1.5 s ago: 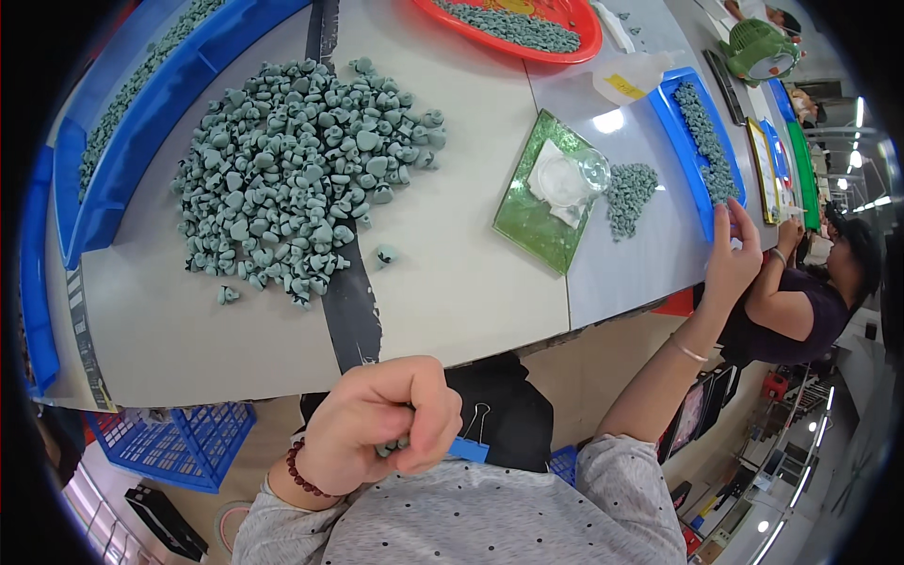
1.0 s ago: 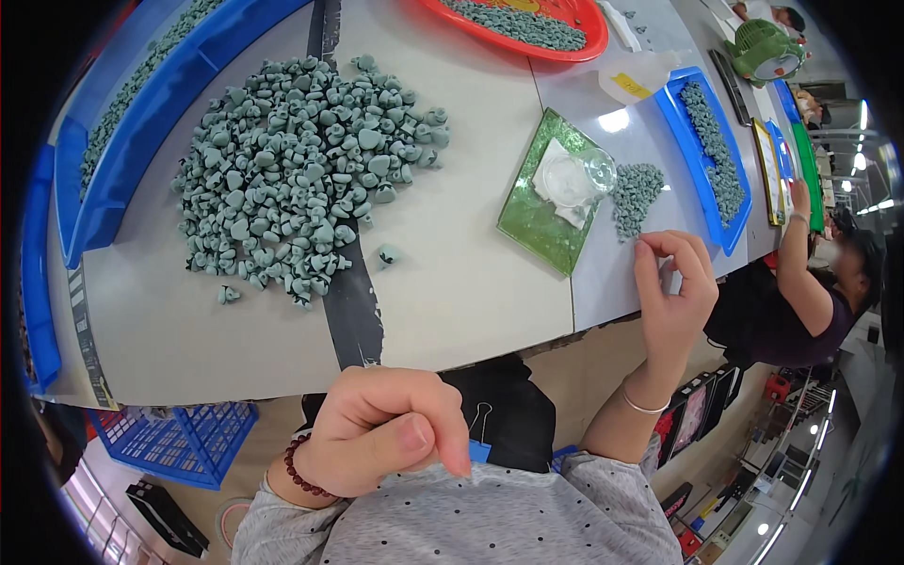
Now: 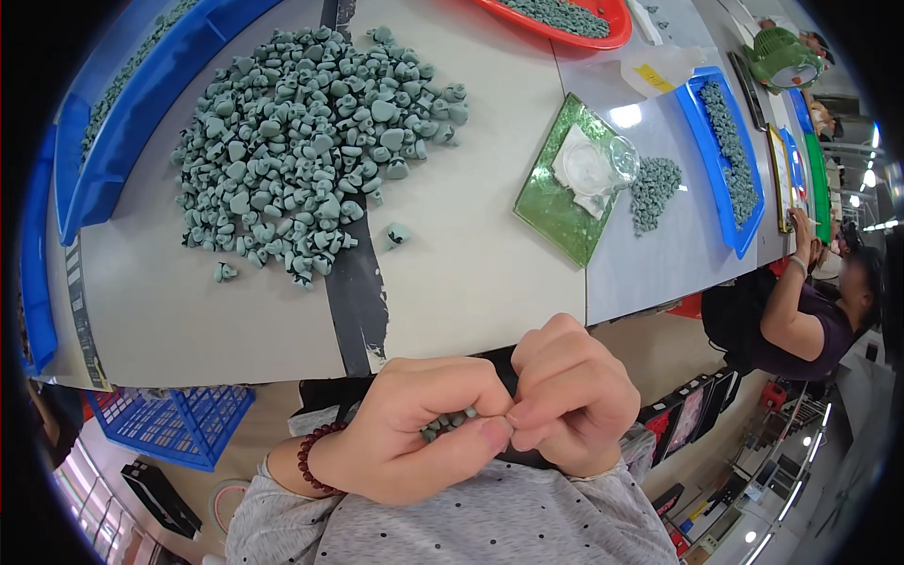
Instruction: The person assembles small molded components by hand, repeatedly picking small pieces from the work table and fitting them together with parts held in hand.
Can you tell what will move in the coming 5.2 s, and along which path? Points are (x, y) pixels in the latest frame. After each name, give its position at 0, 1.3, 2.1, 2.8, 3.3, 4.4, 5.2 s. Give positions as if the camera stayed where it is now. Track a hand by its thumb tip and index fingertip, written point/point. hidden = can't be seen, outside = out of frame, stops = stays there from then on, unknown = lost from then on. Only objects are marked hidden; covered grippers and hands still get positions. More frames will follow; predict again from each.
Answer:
handful of gray-green molded parts: (448, 422) (411, 408) (392, 407) (389, 434) (411, 420) (411, 392) (454, 432)
gray-green molded body with black marking: hidden (455, 408) (470, 409) (482, 410) (496, 410) hidden hidden
tiny gray-green molded piece: (508, 417) (646, 175) (633, 346) (499, 404) hidden hidden hidden
left hand: (509, 428)/(485, 437) (455, 431)/(463, 398) (477, 435)/(488, 410) (467, 417)/(451, 404) (491, 423)/(471, 388) (413, 312)/(417, 373) (510, 415)/(515, 408)
right hand: (492, 439)/(511, 410) (660, 183)/(665, 174) (608, 330)/(629, 329) (507, 396)/(522, 388) (527, 417)/(530, 392) (690, 189)/(691, 178) (529, 387)/(553, 399)

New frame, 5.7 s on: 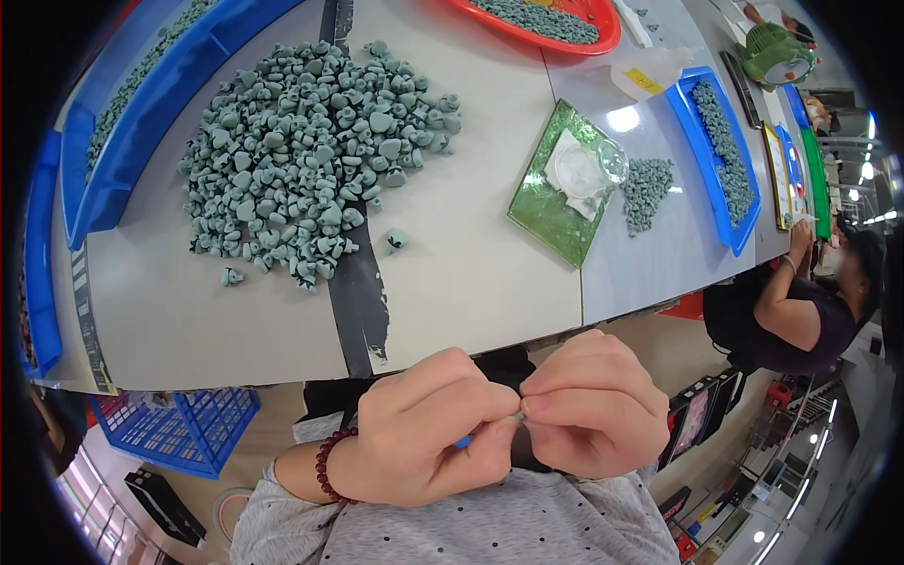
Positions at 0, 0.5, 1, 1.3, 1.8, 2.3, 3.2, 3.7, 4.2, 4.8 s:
handful of gray-green molded parts: (446, 426) (438, 417) (430, 406) (419, 406) (402, 413) (391, 427) (422, 414) (436, 407) (435, 397) hidden
gray-green molded body with black marking: hidden hidden hidden (458, 423) (465, 422) (487, 419) (500, 438) (521, 451) hidden hidden
tiny gray-green molded piece: (521, 415) (521, 425) (648, 186) (628, 179) (627, 332) (506, 419) hidden hidden hidden hidden
left hand: (499, 421)/(506, 412) (492, 429)/(504, 419) (439, 377)/(457, 392) (442, 426)/(482, 397) (471, 432)/(485, 406) (485, 429)/(450, 405) (502, 460)/(458, 436) (518, 468)/(478, 411) (401, 315)/(469, 304) (406, 402)/(441, 447)
right hand: (535, 405)/(538, 404) (528, 406)/(537, 413) (655, 197)/(667, 192) (646, 192)/(652, 182) (611, 311)/(631, 312) (507, 402)/(521, 401) (504, 428)/(522, 403) (513, 442)/(516, 422) (726, 216)/(732, 208) (673, 230)/(676, 223)

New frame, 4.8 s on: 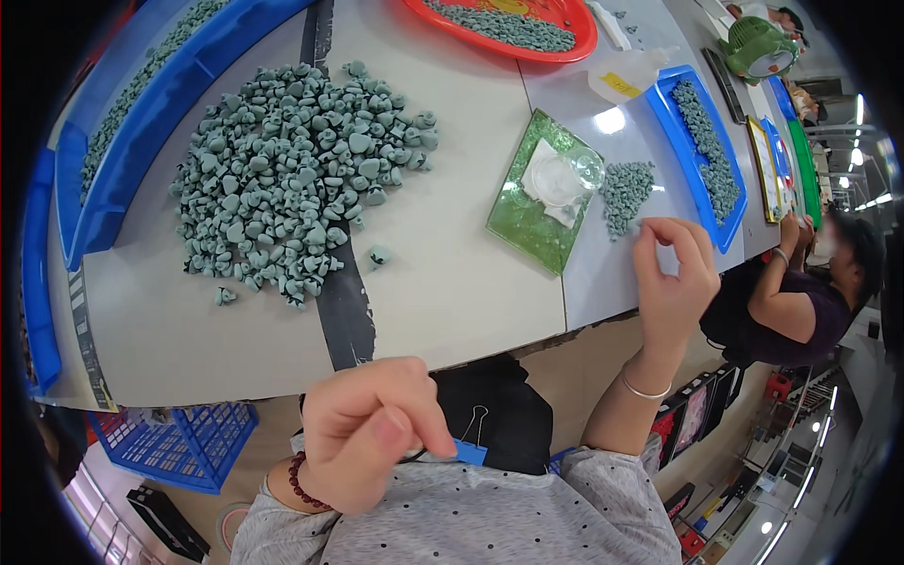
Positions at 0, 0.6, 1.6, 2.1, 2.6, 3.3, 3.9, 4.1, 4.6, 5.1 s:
handful of gray-green molded parts: hidden hidden hidden hidden hidden (380, 437) (362, 430) (371, 446) (361, 444) (374, 434)
gray-green molded body with black marking: hidden hidden hidden hidden hidden (432, 439) (438, 422) (462, 425) (458, 424) (461, 438)
tiny gray-green molded piece: hidden hidden (608, 245) (495, 399) (493, 423) (603, 186) (548, 404) (487, 426) hidden hidden
left hand: (384, 410)/(425, 453) (452, 418)/(452, 426) (445, 414)/(447, 423) (462, 401)/(478, 392) (461, 417)/(475, 413) (449, 491)/(450, 427) (445, 435)/(402, 395) (467, 447)/(424, 418) (455, 440)/(428, 429) (461, 459)/(421, 450)
right hand: (653, 230)/(656, 222) (657, 219)/(658, 216) (626, 255)/(631, 248) (503, 398)/(509, 387) (502, 405)/(510, 406) (620, 197)/(627, 191) (537, 383)/(551, 378) (490, 412)/(509, 405) (484, 415)/(491, 415) (482, 435)/(485, 431)

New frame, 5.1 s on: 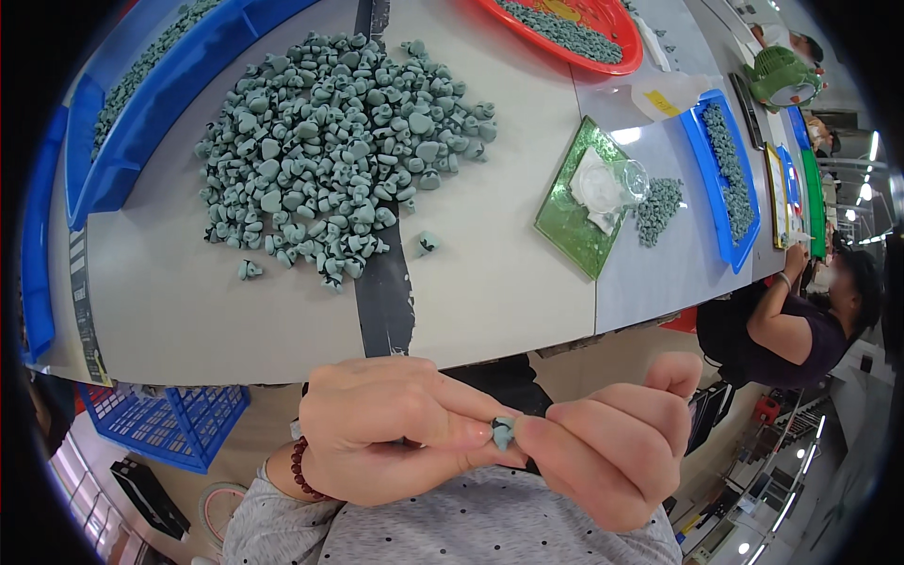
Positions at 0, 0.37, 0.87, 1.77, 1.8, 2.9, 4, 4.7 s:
handful of gray-green molded parts: (413, 426) (423, 419) (436, 409) (441, 396) (448, 399) (456, 398) hidden hidden
gray-green molded body with black marking: (503, 432) (506, 438) (528, 432) hidden hidden hidden hidden hidden
left hand: (498, 454)/(463, 444) (491, 440)/(469, 445) (522, 461)/(499, 408) (442, 336)/(439, 413) (452, 335)/(448, 411) (495, 411)/(499, 420) (511, 422)/(515, 421) (532, 432)/(530, 423)
right hand: (523, 430)/(531, 426) (523, 442)/(528, 435) (532, 424)/(554, 410) (667, 251)/(671, 247) (661, 253)/(666, 251) (671, 256)/(677, 247) (516, 412)/(533, 395) (557, 411)/(564, 408)

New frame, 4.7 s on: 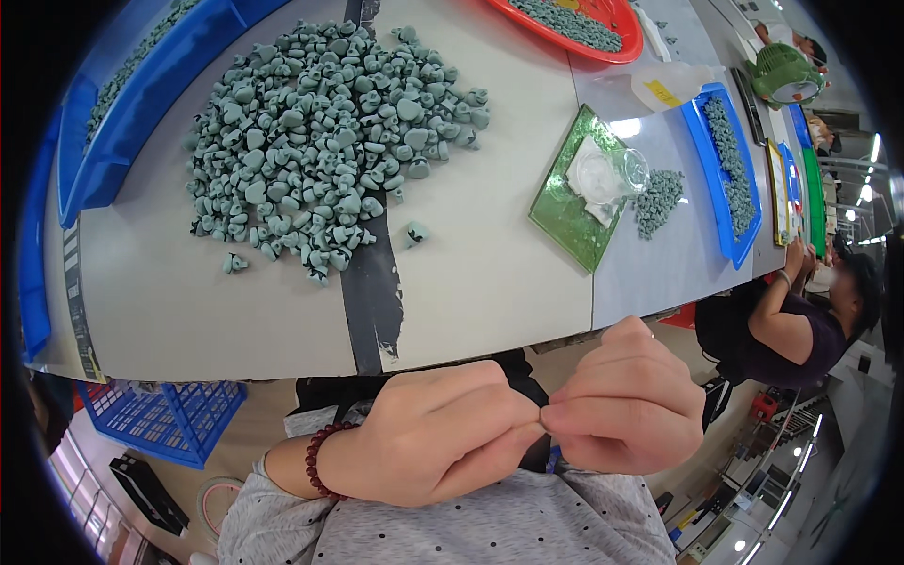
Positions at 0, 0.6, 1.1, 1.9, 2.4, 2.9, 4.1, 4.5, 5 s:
handful of gray-green molded parts: hidden (458, 411) (419, 414) (422, 412) (423, 412) (454, 392) (426, 394) (465, 405) hidden
gray-green molded body with black marking: hidden (496, 407) (502, 430) (504, 423) (515, 420) hidden hidden hidden hidden
tiny gray-green molded piece: (541, 421) (659, 193) (668, 205) hidden hidden hidden hidden hidden hidden
left hand: (526, 431)/(523, 422) (491, 404)/(542, 411) (493, 455)/(501, 429) (460, 415)/(487, 419) (513, 428)/(476, 404) (505, 404)/(498, 407) (462, 410)/(478, 412) (517, 408)/(540, 405) (512, 417)/(493, 422)
right hand: (552, 409)/(559, 407) (664, 202)/(675, 198) (666, 212)/(686, 208) (519, 412)/(537, 409) (535, 418)/(540, 409) (581, 364)/(592, 337) (663, 258)/(670, 261) (519, 409)/(550, 411) (523, 410)/(538, 416)

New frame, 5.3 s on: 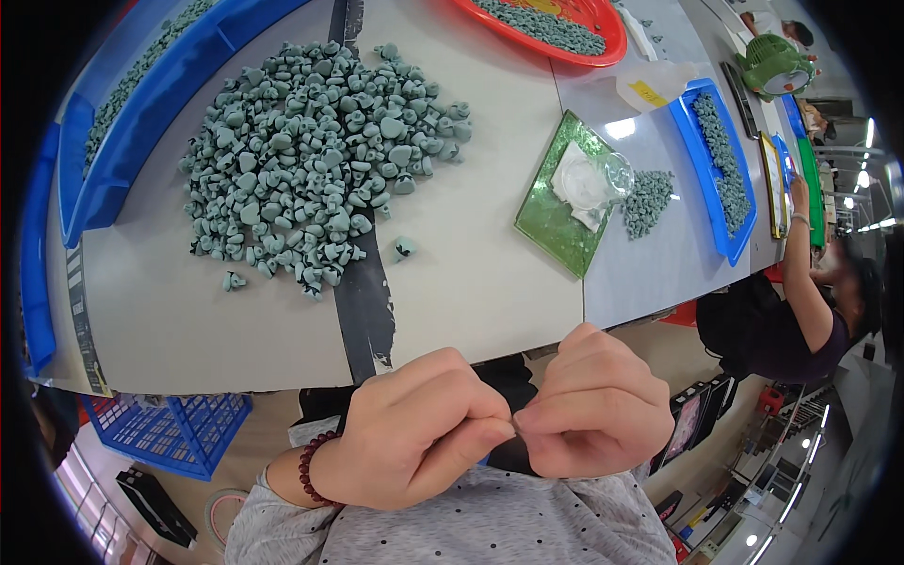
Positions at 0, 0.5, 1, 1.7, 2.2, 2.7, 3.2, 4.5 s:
handful of gray-green molded parts: hidden hidden (398, 421) (391, 431) hidden hidden hidden (430, 448)
gray-green molded body with black marking: hidden hidden (449, 425) (485, 441) (490, 426) (494, 427) (500, 438) hidden
tiny gray-green molded piece: (513, 424) (590, 297) (637, 192) (539, 418) (504, 419) hidden hidden hidden
left hand: (511, 425)/(488, 425) (504, 436)/(476, 431) (462, 430)/(478, 399) (488, 458)/(471, 420) (487, 441)/(463, 432) (473, 433)/(472, 438) (478, 444)/(467, 448) (423, 391)/(447, 425)
right hand: (526, 408)/(531, 413) (508, 417)/(513, 412) (642, 205)/(653, 200) (529, 403)/(547, 398) (503, 414)/(517, 402) (505, 405)/(528, 411) (505, 428)/(519, 436) (656, 249)/(661, 239)

